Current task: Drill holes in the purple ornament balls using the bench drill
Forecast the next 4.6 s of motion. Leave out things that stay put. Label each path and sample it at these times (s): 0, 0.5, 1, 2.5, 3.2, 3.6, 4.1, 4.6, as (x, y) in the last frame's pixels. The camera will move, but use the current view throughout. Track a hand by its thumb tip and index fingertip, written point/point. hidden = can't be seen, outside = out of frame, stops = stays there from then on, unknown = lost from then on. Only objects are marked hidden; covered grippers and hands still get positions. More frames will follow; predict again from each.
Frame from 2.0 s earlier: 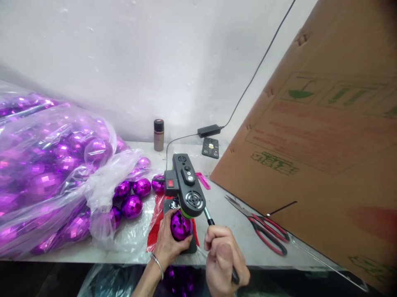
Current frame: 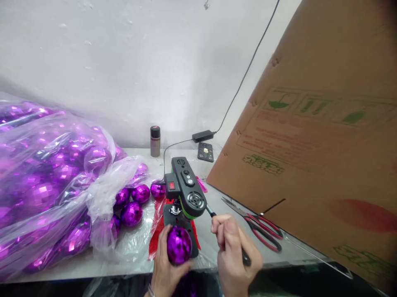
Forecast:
bench drill feed lever: (227, 234) (222, 240) (226, 234) (227, 235) (227, 235) (222, 241) stops
purple faceted ornament ball: (131, 214) (132, 212) (150, 218) (181, 231) stops
left hand: (189, 259)/(171, 228) (143, 208)/(131, 201) (144, 213)/(143, 208) (187, 242)/(171, 218) (187, 240)/(174, 216) stops
right hand: (228, 222)/(220, 250) (224, 231)/(215, 258) (223, 220)/(215, 245) (224, 225)/(218, 247) (223, 223)/(216, 245) (221, 238)/(213, 261) stops

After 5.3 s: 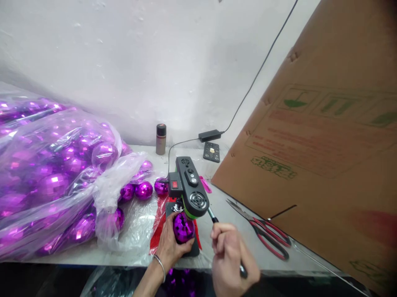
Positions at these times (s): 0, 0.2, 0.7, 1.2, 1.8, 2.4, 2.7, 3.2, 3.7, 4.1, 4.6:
purple faceted ornament ball: (184, 228) (179, 238) hidden hidden hidden hidden hidden hidden hidden hidden hidden
purple faceted ornament ball: (144, 191) (144, 191) (145, 191) (159, 207) (177, 228) (177, 228) (173, 220) (181, 225) (182, 228) (179, 229) (175, 224)
left hand: (190, 238)/(178, 212) (187, 255)/(173, 227) (146, 197)/(139, 190) unknown
right hand: (225, 230)/(214, 255) (228, 222)/(219, 251) (220, 233)/(213, 257) (223, 229)/(217, 254) (225, 221)/(219, 248) (225, 225)/(218, 249) (227, 223)/(219, 250) (224, 228)/(215, 247) (226, 228)/(215, 248) (228, 220)/(219, 248) (227, 220)/(220, 247)

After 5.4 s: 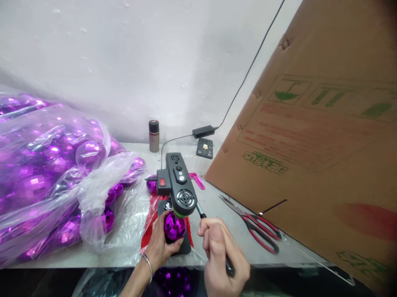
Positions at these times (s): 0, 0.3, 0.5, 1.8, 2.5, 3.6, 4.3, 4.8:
bench drill feed lever: (213, 237) (210, 240) (210, 241) (209, 241) (201, 241) (209, 239) (213, 237) (214, 234)
purple faceted ornament ball: (153, 185) (153, 185) (153, 185) (153, 185) (153, 185) (153, 182) (143, 230) (149, 233)
left hand: (179, 237)/(168, 213) (179, 236)/(169, 212) (180, 237)/(169, 212) (180, 238)/(171, 211) (180, 237)/(171, 211) (161, 181)/(158, 179) (141, 222)/(148, 220) (155, 228)/(145, 214)
right hand: (212, 226)/(203, 253) (210, 237)/(199, 259) (212, 238)/(199, 259) (213, 237)/(199, 258) (207, 247)/(191, 259) (210, 233)/(199, 257) (213, 223)/(204, 254) (213, 216)/(204, 248)

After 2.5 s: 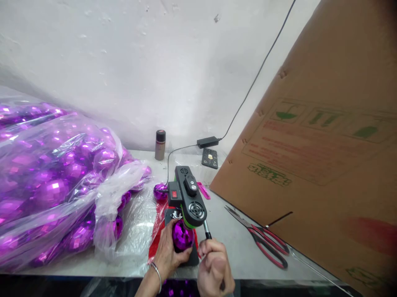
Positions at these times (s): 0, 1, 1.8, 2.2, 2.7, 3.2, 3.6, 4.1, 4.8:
bench drill feed lever: (212, 252) (222, 249) (228, 247) (229, 243) (229, 245) (230, 242) (230, 242) (229, 245) (223, 252)
purple faceted ornament ball: (161, 192) (162, 191) (155, 239) (161, 241) (181, 236) stops
left hand: (187, 248)/(177, 221) (168, 190)/(164, 187) (149, 231)/(155, 229) (163, 238)/(152, 223) (182, 247)/(173, 220) (185, 246)/(174, 219) (184, 251)/(173, 219) (188, 248)/(176, 219) (188, 248)/(176, 220)
right hand: (219, 258)/(203, 271) (223, 243)/(212, 267) (227, 232)/(219, 263) (227, 225)/(220, 257) (228, 229)/(219, 259) (230, 224)/(220, 256) (229, 224)/(219, 256) (227, 229)/(221, 259) (226, 248)/(215, 269)

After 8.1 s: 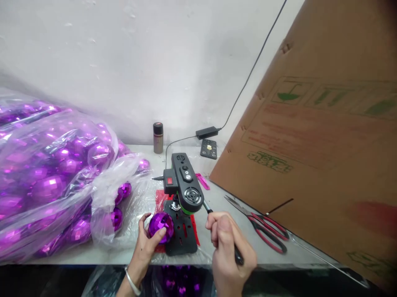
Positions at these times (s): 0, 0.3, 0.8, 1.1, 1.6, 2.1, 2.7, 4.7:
bench drill feed lever: (221, 231) (222, 232) (221, 233) (222, 233) (223, 234) (220, 238) (219, 239) (215, 232)
purple faceted ornament ball: hidden (169, 231) (177, 226) (179, 228) (182, 226) (182, 225) (182, 225) hidden
right hand: (222, 217)/(212, 245) (220, 220)/(212, 246) (219, 220)/(212, 245) (220, 220)/(212, 245) (219, 222)/(210, 245) (219, 234)/(208, 253) (221, 237)/(207, 254) (217, 223)/(209, 248)

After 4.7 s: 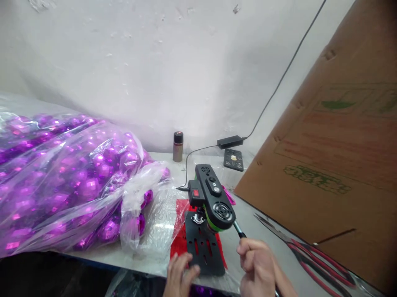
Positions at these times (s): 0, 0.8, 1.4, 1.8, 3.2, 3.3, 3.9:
bench drill feed lever: (252, 257) (254, 261) (255, 261) (254, 260) (262, 256) (262, 258) (257, 263)
purple faceted ornament ball: (147, 197) (148, 191) (173, 212) (178, 223) (206, 241) stops
purple faceted ornament ball: hidden hidden (157, 209) (175, 201) stops
left hand: (197, 284)/(194, 263) (150, 194)/(153, 184) (171, 204)/(168, 199) (178, 230)/(171, 208) (210, 253)/(195, 224) (212, 254)/(197, 224) (212, 256)/(197, 225)
right hand: (254, 246)/(245, 274) (253, 252)/(244, 280) (252, 250)/(244, 275) (252, 251)/(242, 275) (256, 240)/(247, 268) (256, 241)/(249, 269) (254, 258)/(244, 279)

